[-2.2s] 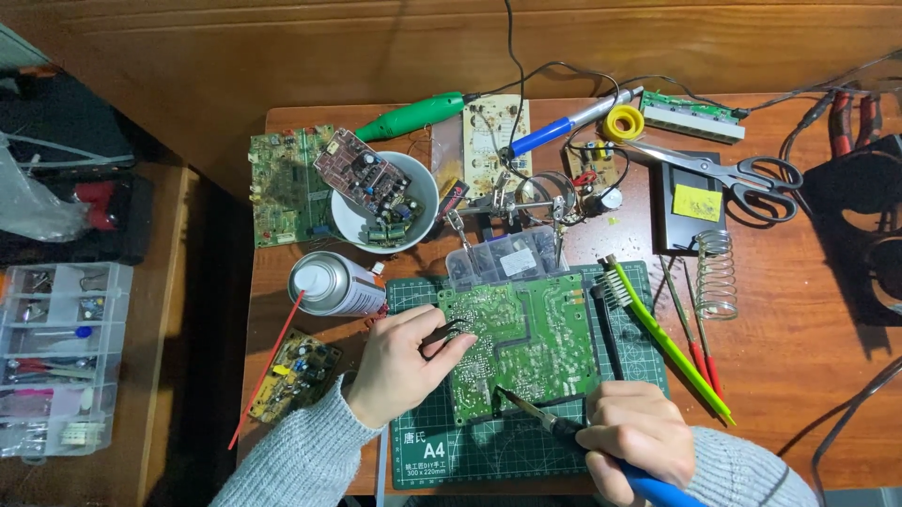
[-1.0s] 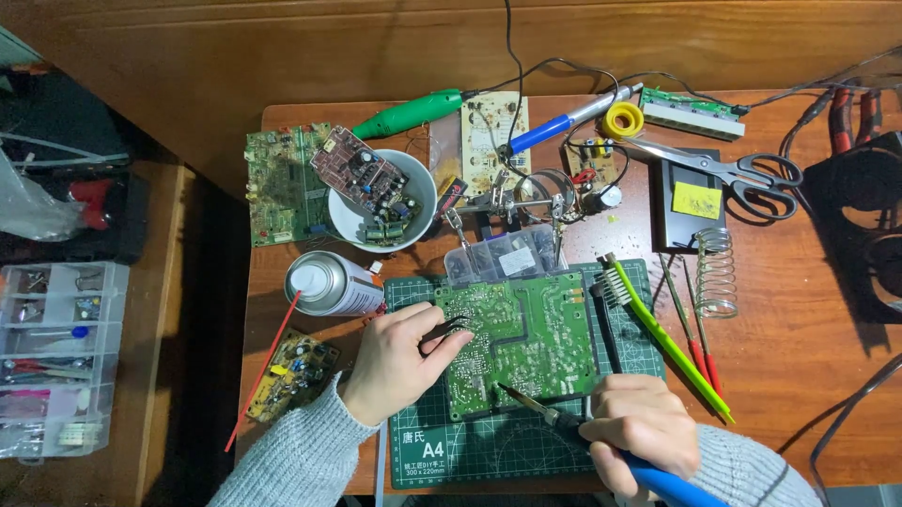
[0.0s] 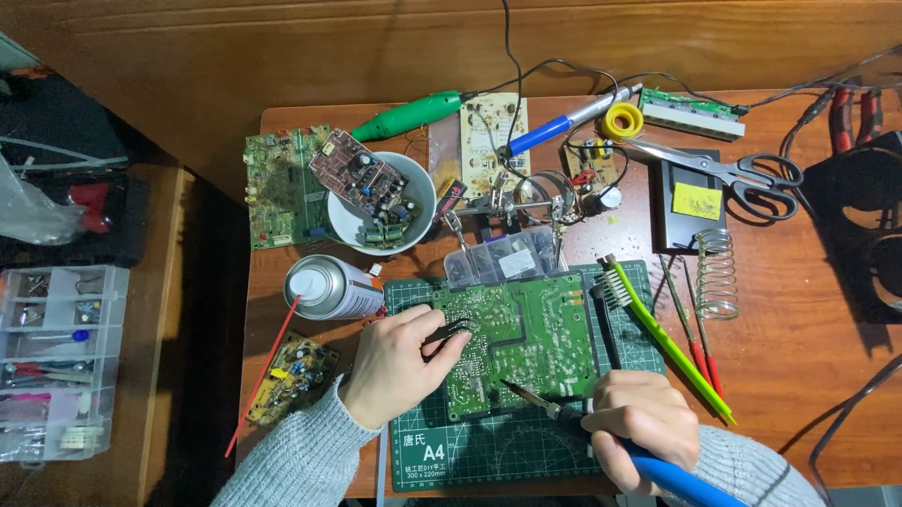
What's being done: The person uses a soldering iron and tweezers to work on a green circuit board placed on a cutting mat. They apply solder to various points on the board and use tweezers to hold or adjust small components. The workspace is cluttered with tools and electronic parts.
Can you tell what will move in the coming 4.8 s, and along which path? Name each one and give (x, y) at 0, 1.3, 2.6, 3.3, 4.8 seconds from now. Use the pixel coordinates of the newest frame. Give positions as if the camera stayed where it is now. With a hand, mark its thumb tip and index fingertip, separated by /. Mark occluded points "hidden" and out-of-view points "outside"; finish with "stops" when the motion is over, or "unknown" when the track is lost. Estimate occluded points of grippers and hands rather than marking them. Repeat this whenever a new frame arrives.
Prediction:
blue-handled soldering iron: (606, 437) (617, 425) stops
right hand: (597, 428)/(586, 437) (622, 425)/(610, 425) stops

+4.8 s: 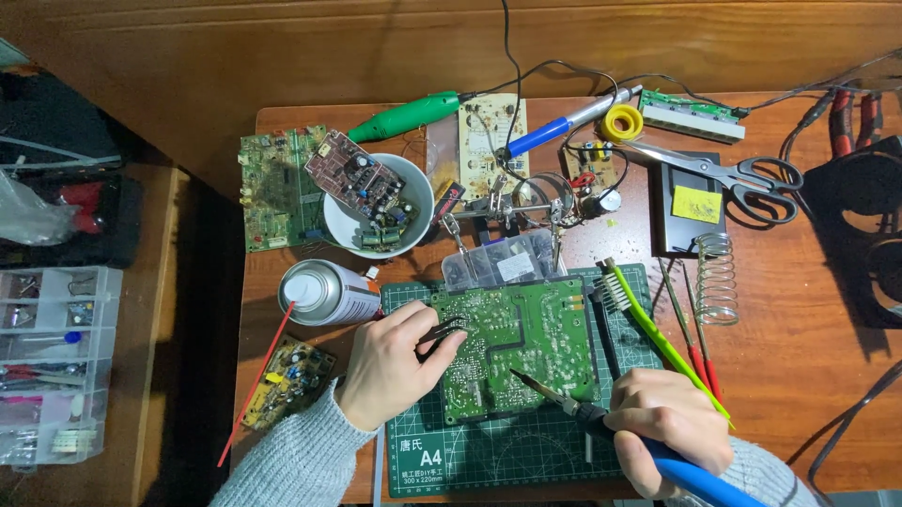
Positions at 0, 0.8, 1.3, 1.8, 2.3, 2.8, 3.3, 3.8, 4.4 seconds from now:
blue-handled soldering iron: (617, 431) (616, 431) (615, 431) (616, 431) (619, 432) (626, 430) (627, 424) (610, 428) (597, 427)
right hand: (619, 431)/(608, 429) (614, 429)/(605, 430) (614, 429)/(603, 429) (615, 431)/(603, 428) (624, 431)/(610, 431) (641, 436)/(622, 427) (638, 416)/(621, 414) (608, 419)/(597, 422) (593, 425)/(580, 422)

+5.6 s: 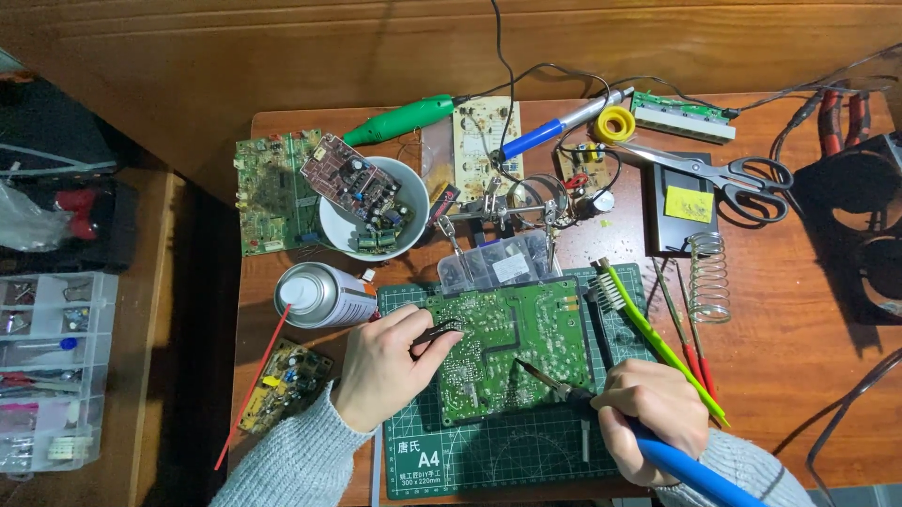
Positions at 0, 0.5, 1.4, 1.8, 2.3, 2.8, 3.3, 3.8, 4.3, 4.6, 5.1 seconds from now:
right hand: (605, 406)/(596, 413) (598, 413)/(595, 421) (601, 410)/(597, 422) (607, 413)/(606, 425) (605, 403)/(598, 410) (616, 417)/(605, 423) (624, 417)/(614, 423) (622, 414)/(613, 421) stops

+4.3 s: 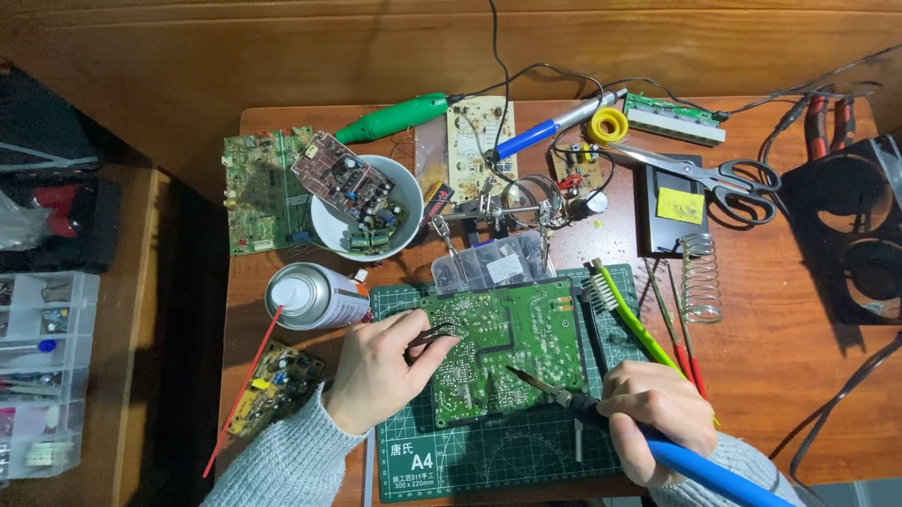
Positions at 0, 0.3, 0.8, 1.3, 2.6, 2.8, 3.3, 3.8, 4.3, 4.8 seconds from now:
right hand: (610, 410)/(602, 418) (614, 412)/(605, 420) (614, 412)/(604, 419) (618, 415)/(607, 421) (625, 417)/(615, 424) (625, 418)/(614, 425) (641, 420)/(622, 421) (635, 423)/(614, 420) (607, 411)/(598, 420) (610, 414)/(601, 420)

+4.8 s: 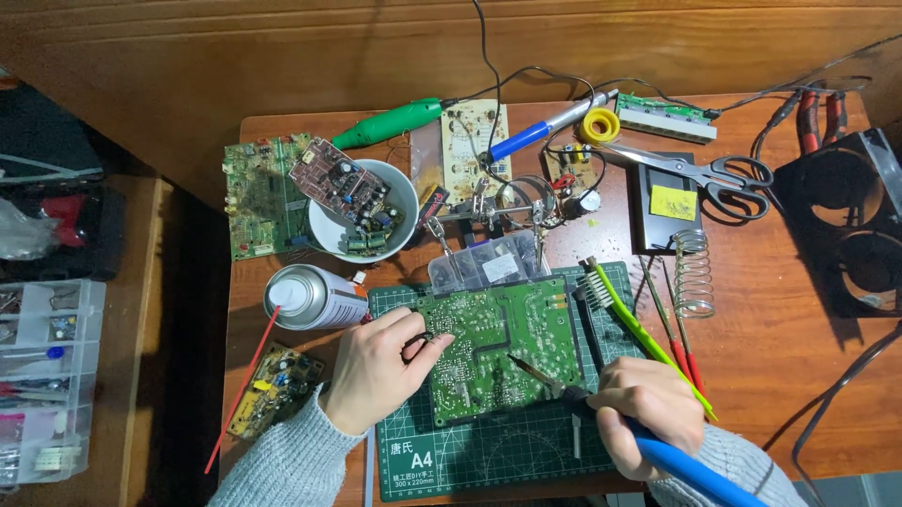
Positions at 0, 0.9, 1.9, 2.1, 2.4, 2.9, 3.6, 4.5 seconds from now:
blue-handled soldering iron: (606, 418) (659, 472) (650, 466) (648, 465) (644, 463) (644, 460) (639, 454) (620, 403)
black curved tweezers: (416, 339) (459, 402) (476, 441) (482, 440) (481, 441) (480, 444) hidden hidden
left hand: (450, 339)/(409, 357) (478, 433)/(482, 352) (453, 440)/(486, 422) (461, 443)/(478, 432) (465, 445)/(477, 434) (460, 443)/(480, 436) (458, 429)/(461, 419) (454, 353)/(460, 348)
right hand: (601, 407)/(593, 414) (692, 486)/(661, 469) (676, 469)/(646, 459) (674, 475)/(643, 459) (665, 467)/(637, 456) (657, 461)/(632, 451) (657, 456)/(633, 445) (630, 400)/(611, 394)

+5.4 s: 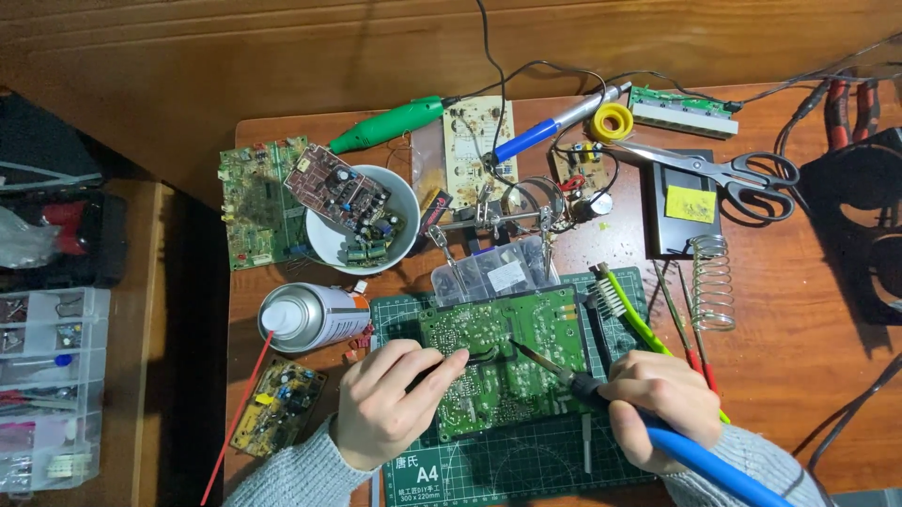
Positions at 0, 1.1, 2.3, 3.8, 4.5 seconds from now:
blue-handled soldering iron: (617, 407) (590, 425) (621, 385) (623, 400) (623, 418)
right hand: (614, 399)/(604, 398) (583, 436)/(575, 413) (614, 370)/(607, 371) (622, 381)/(616, 394) (629, 407)/(613, 409)

